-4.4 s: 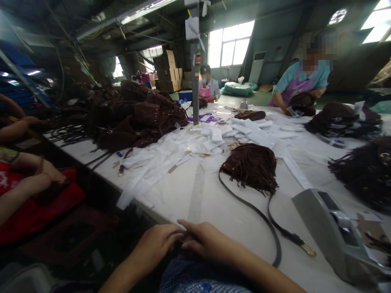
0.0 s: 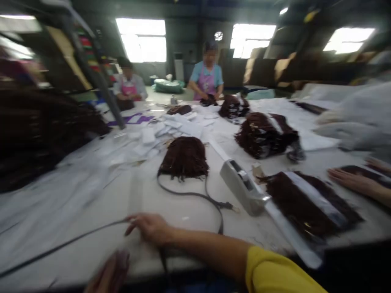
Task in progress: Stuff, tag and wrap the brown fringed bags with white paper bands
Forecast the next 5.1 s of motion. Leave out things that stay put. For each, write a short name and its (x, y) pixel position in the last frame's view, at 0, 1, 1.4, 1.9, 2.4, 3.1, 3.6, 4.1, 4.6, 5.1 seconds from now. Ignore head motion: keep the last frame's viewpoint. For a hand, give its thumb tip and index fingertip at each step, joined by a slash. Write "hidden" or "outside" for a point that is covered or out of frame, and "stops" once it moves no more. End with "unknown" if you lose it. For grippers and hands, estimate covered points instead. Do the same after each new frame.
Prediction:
long brown bag strap: (125, 221) (122, 232) (109, 266) (119, 263) (115, 247) (110, 257) (112, 266) outside outside outside
translucent white strap sleeve: hidden outside (66, 276) (90, 270) outside outside outside outside outside outside
right hand: (130, 222)/(124, 230) (128, 231)/(128, 242) (117, 265)/(112, 264) (113, 280)/(122, 279) (123, 248)/(119, 255) (120, 258)/(118, 266) (115, 267)/(123, 274) outside outside (124, 284)/(135, 275)

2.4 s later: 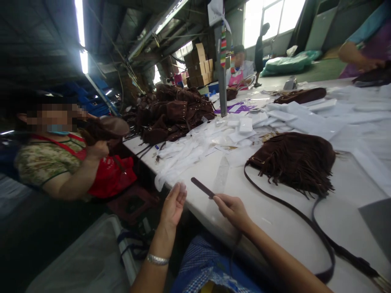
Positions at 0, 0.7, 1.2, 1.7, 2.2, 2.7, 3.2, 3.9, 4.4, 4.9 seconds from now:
long brown bag strap: (211, 194) (207, 197) (207, 203) (191, 210) (185, 225) (194, 209) (206, 218) (202, 221) (204, 213) (211, 196)
translucent white strap sleeve: (180, 190) (180, 190) (188, 199) (159, 203) (170, 225) (162, 236) (167, 231) (175, 237) (182, 231) (190, 211)
left hand: (180, 185)/(178, 185) (184, 185)/(183, 186) (203, 201)/(203, 202) (174, 208)/(177, 206) (173, 230)/(178, 219) (174, 227)/(178, 227) (185, 225)/(188, 225) (192, 224)/(192, 232) (199, 215)/(195, 223) (205, 197)/(201, 206)
right hand: (216, 198)/(211, 201) (212, 202)/(209, 206) (209, 204)/(211, 213) (193, 220)/(187, 194) (188, 234)/(190, 237) (216, 216)/(221, 219) (227, 227)/(230, 227) (219, 223)/(222, 224) (218, 210)/(217, 208) (239, 186)/(233, 182)

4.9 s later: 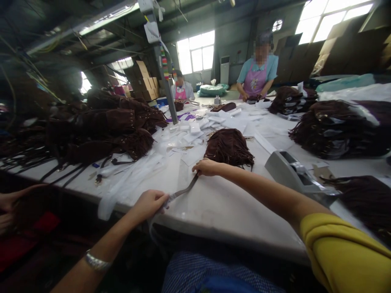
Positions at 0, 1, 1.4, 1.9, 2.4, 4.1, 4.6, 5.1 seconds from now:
long brown bag strap: (177, 194) (176, 186) (177, 191) (176, 193) (178, 197) (150, 187) (147, 200) (149, 210)
translucent white strap sleeve: (156, 218) (176, 186) (177, 189) (176, 193) (178, 197) (157, 192) (147, 200) (149, 210)
left hand: (171, 195)/(168, 208) (192, 161)/(192, 170) (193, 164)/(192, 172) (203, 158)/(201, 164) (186, 177)/(189, 192) (153, 170)/(143, 159) (205, 196)/(205, 195) (218, 206)/(218, 209)
right hand: (199, 175)/(194, 174) (194, 165)/(191, 165) (203, 163)/(200, 163) (204, 164)/(196, 158) (201, 163)/(199, 161) (211, 203)/(212, 207) (243, 190)/(236, 190) (232, 192)/(227, 192)

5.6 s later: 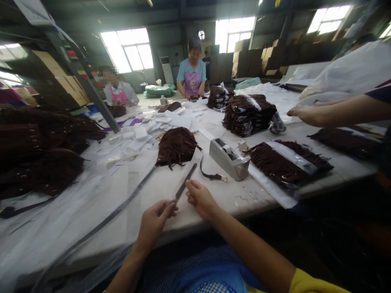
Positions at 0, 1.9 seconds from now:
long brown bag strap: (104, 265) (178, 181)
translucent white strap sleeve: (104, 265) (178, 181)

